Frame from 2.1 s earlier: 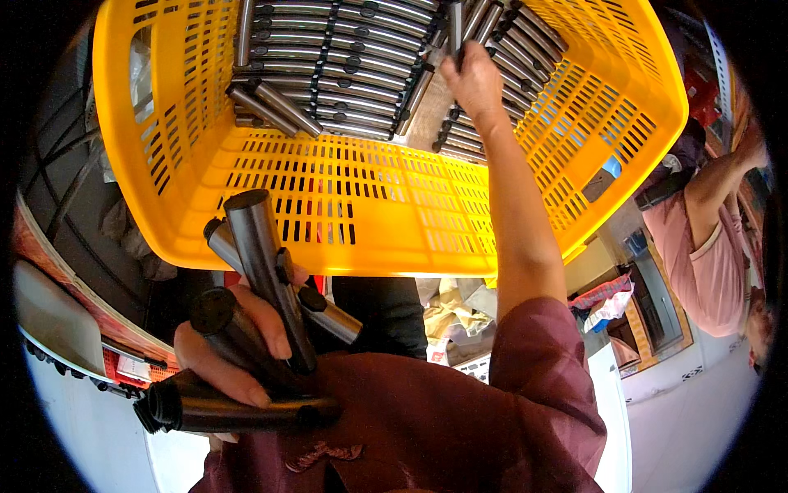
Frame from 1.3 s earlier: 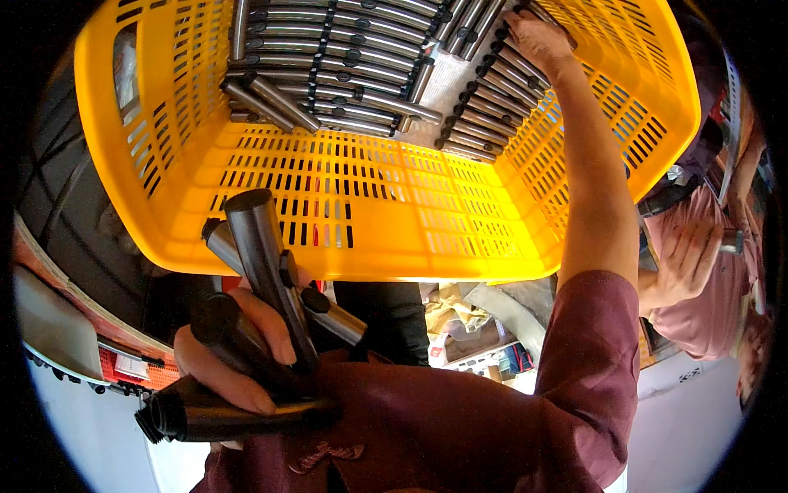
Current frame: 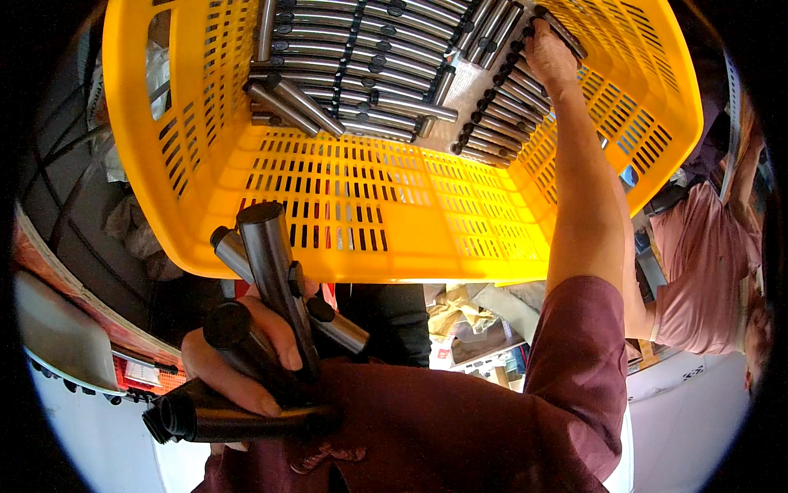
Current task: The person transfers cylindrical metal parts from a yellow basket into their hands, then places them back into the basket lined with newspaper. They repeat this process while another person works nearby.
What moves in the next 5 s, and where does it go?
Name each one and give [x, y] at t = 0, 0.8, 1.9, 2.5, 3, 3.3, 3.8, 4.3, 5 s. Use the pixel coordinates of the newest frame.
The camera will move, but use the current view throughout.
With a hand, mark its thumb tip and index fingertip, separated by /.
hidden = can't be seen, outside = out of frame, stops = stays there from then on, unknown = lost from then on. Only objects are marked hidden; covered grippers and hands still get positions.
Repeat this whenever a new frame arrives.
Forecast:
bunch of dark metal tubes: [255, 365] [242, 374] [248, 381] [268, 380] [306, 384] [309, 403] [320, 427] [316, 401] [307, 387]
dark metal tube with side button: [280, 285] [266, 293] [272, 299] [291, 302] [330, 298] [332, 319] [341, 346] [338, 320] [328, 302]
metal tube with black cap: [414, 106] [414, 106] [414, 106] [414, 106] [414, 106] [414, 106] [445, 83] [516, 40] [518, 41]
left hand: [238, 423]/[258, 416] [238, 439]/[246, 432] [247, 437]/[264, 441] [269, 441]/[280, 445] [304, 438]/[320, 422] [314, 471]/[334, 454] [323, 492]/[341, 464] [307, 479]/[341, 456] [285, 451]/[327, 441]
right hand: [530, 37]/[537, 24] [481, 66]/[502, 69] [474, 50]/[480, 65] [483, 50]/[497, 55] [498, 37]/[513, 36] [437, 116]/[455, 93] [437, 99]/[455, 98] [508, 42]/[520, 53] [510, 34]/[524, 51]

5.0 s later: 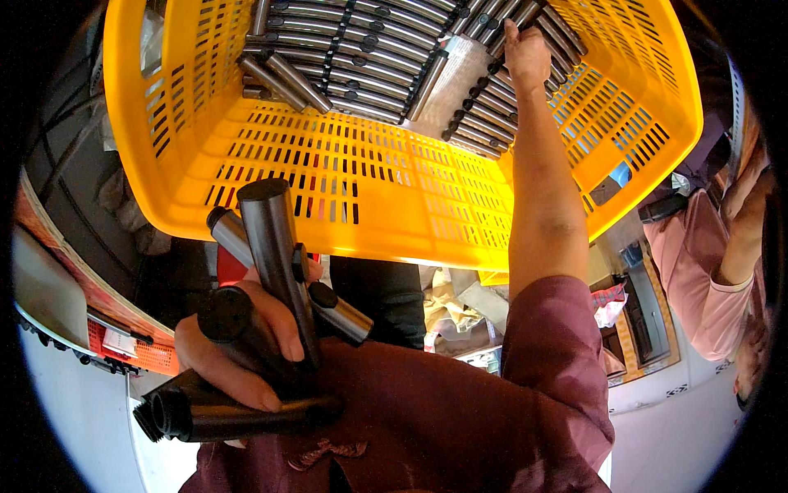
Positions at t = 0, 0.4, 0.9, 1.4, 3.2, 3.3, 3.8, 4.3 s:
bunch of dark metal tubes: [251, 356] [251, 352] [249, 362] [253, 355] [262, 358] [258, 356] [238, 370] [233, 378]
dark metal tube with side button: [280, 267] [279, 265] [274, 273] [281, 273] [290, 269] [285, 267] [264, 279] [260, 290]
left hand: [227, 424]/[262, 415] [271, 429]/[262, 438] [253, 413]/[250, 427] [249, 412]/[256, 410] [264, 422]/[283, 402] [250, 427]/[275, 410] [216, 435]/[239, 438] [227, 463]/[244, 439]
right hand: [506, 23]/[520, 42] [511, 19]/[518, 32] [492, 23]/[512, 39] [531, 42]/[531, 19] [507, 23]/[515, 38] [508, 20]/[516, 37] [417, 95]/[434, 100] [420, 98]/[431, 102]

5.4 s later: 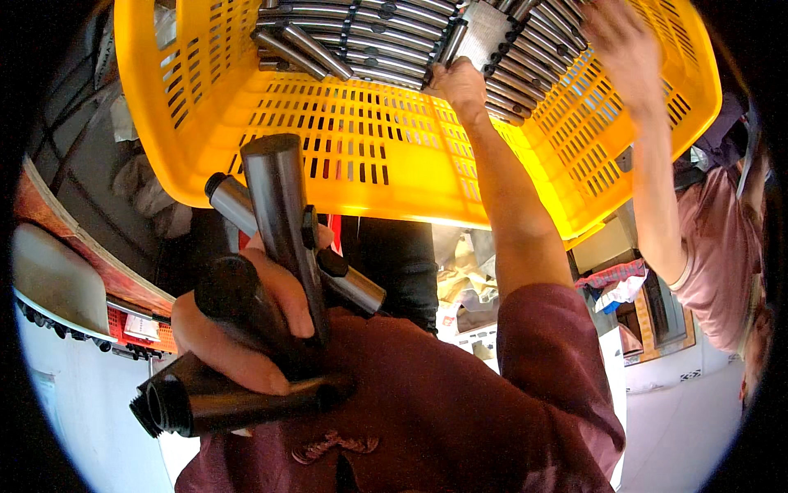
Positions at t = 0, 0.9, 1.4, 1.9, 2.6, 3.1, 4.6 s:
bunch of dark metal tubes: [254, 333] [216, 326] [215, 335] [202, 345] [204, 341] [206, 339] [215, 338]
dark metal tube with side button: [287, 234] [246, 232] [242, 238] [223, 256] [229, 249] [229, 246] [240, 249]
metal tube with black cap: [316, 51] [316, 51] [316, 51] [316, 51] [449, 63] [458, 61] [460, 60]
metal tube with black cap: [289, 54] [289, 54] [289, 54] [289, 54] [289, 54] [289, 54] [467, 68]
left hand: [259, 415]/[270, 388] [219, 423]/[231, 394] [197, 417]/[214, 396] [213, 427]/[223, 400] [187, 418]/[207, 407] [196, 433]/[211, 401] [199, 436]/[215, 396]
right hand: [435, 70]/[452, 71] [434, 73]/[448, 71] [431, 74]/[446, 79] [348, 60]/[359, 54] [437, 68]/[453, 78] [455, 70]/[467, 80] [456, 67]/[462, 67]

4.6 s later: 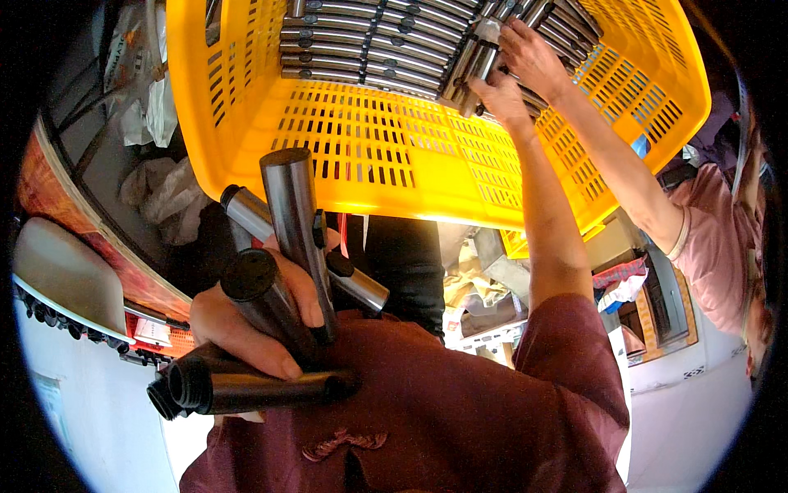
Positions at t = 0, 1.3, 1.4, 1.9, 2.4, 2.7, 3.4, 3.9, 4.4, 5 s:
bunch of dark metal tubes: [271, 325] [316, 313] [322, 319] [345, 318] [363, 324] [362, 340] [354, 348] [349, 356] [342, 467] outside
dark metal tube with side button: [299, 239] [341, 226] [345, 229] [369, 230] [389, 245] [405, 260] [407, 281] [417, 292] [392, 426] outside
left hand: [249, 426]/[272, 382] [321, 393]/[336, 362] [330, 400]/[342, 371] [343, 395]/[362, 375] [343, 404]/[373, 370] [339, 411]/[377, 381] [338, 399]/[377, 355] [331, 380]/[377, 348] outside/[334, 485] outside
right hand: [466, 78]/[471, 78] [485, 51]/[503, 57] [485, 50]/[504, 56] [486, 56]/[500, 59] [470, 83]/[475, 84] [408, 279]/[392, 242] [407, 297]/[435, 273] [421, 320]/[404, 282] [404, 424]/[355, 380] outside/[358, 485]

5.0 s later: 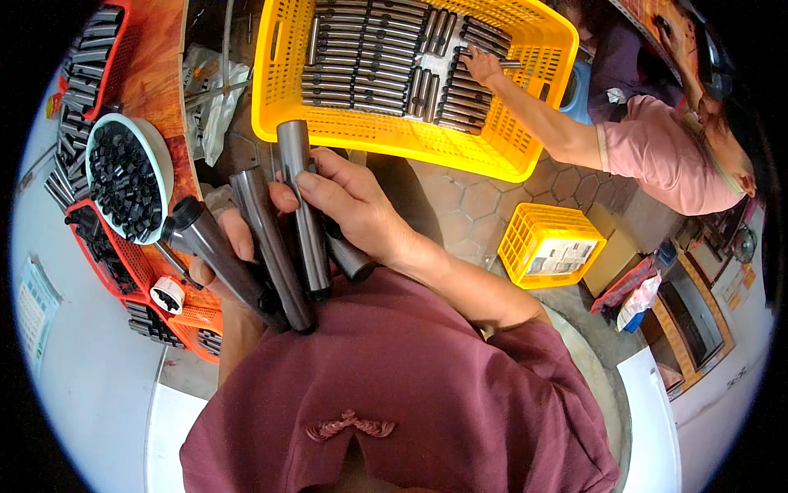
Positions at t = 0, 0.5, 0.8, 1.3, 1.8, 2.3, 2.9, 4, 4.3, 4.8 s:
bunch of dark metal tubes: [256, 259] [222, 258] [199, 249] [189, 237] [180, 241] [195, 223] [253, 191] [299, 146] [294, 144] [288, 147]
dark metal tube with side button: [303, 207] [250, 217] [220, 207] [208, 196] [201, 200] [214, 163] [429, 97] [455, 32] stops
left hand: [182, 271]/[244, 251] [154, 264]/[209, 243] [136, 251]/[186, 234] [131, 236]/[175, 222] [124, 242]/[169, 223] [143, 203]/[180, 192] [207, 185]/[246, 188] [239, 155]/[268, 148] [237, 144]/[261, 150] [228, 150]/[259, 151]
right hand: [302, 177]/[281, 178] [257, 174]/[247, 193] [236, 168]/[224, 184] [233, 156]/[218, 172] [219, 182]/[218, 170] [258, 139]/[255, 125] [428, 91]/[430, 95] [452, 46]/[468, 37] [451, 44]/[467, 32] [443, 47]/[464, 39]

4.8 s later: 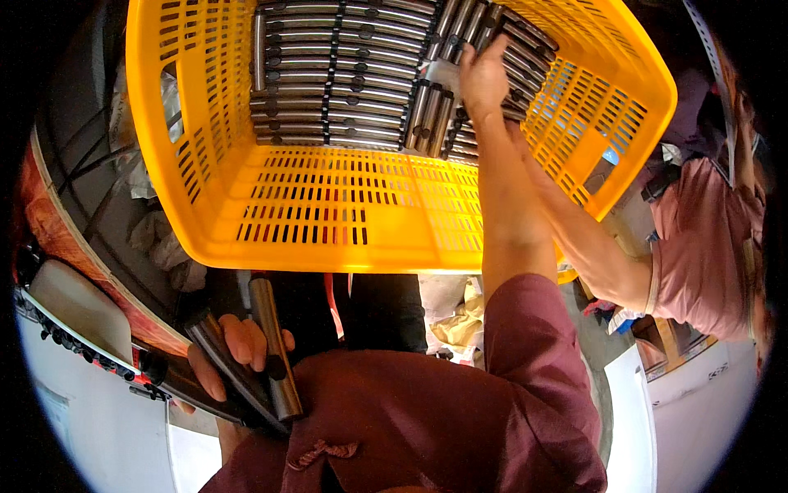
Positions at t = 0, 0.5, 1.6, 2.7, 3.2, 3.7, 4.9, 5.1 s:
bunch of dark metal tubes: [250, 364] [227, 404] [180, 466] [194, 392] [219, 408] [206, 460] outside [274, 492]
metal tube with black cap: [259, 52] [259, 52] [259, 52] [375, 125] [410, 155] [398, 181] [294, 425] outside
left hand: [182, 419]/[218, 402] [178, 438]/[213, 425] [169, 487]/[185, 454] [169, 420]/[193, 390] [199, 444]/[223, 411] [191, 486]/[208, 454] outside/[260, 485] outside/[265, 476]
right hand: [463, 52]/[495, 41] [366, 177]/[378, 166] [362, 173]/[375, 170] [365, 141]/[381, 122] [404, 166]/[409, 159] [382, 188]/[391, 185] [316, 406]/[308, 367] [318, 468]/[294, 441]

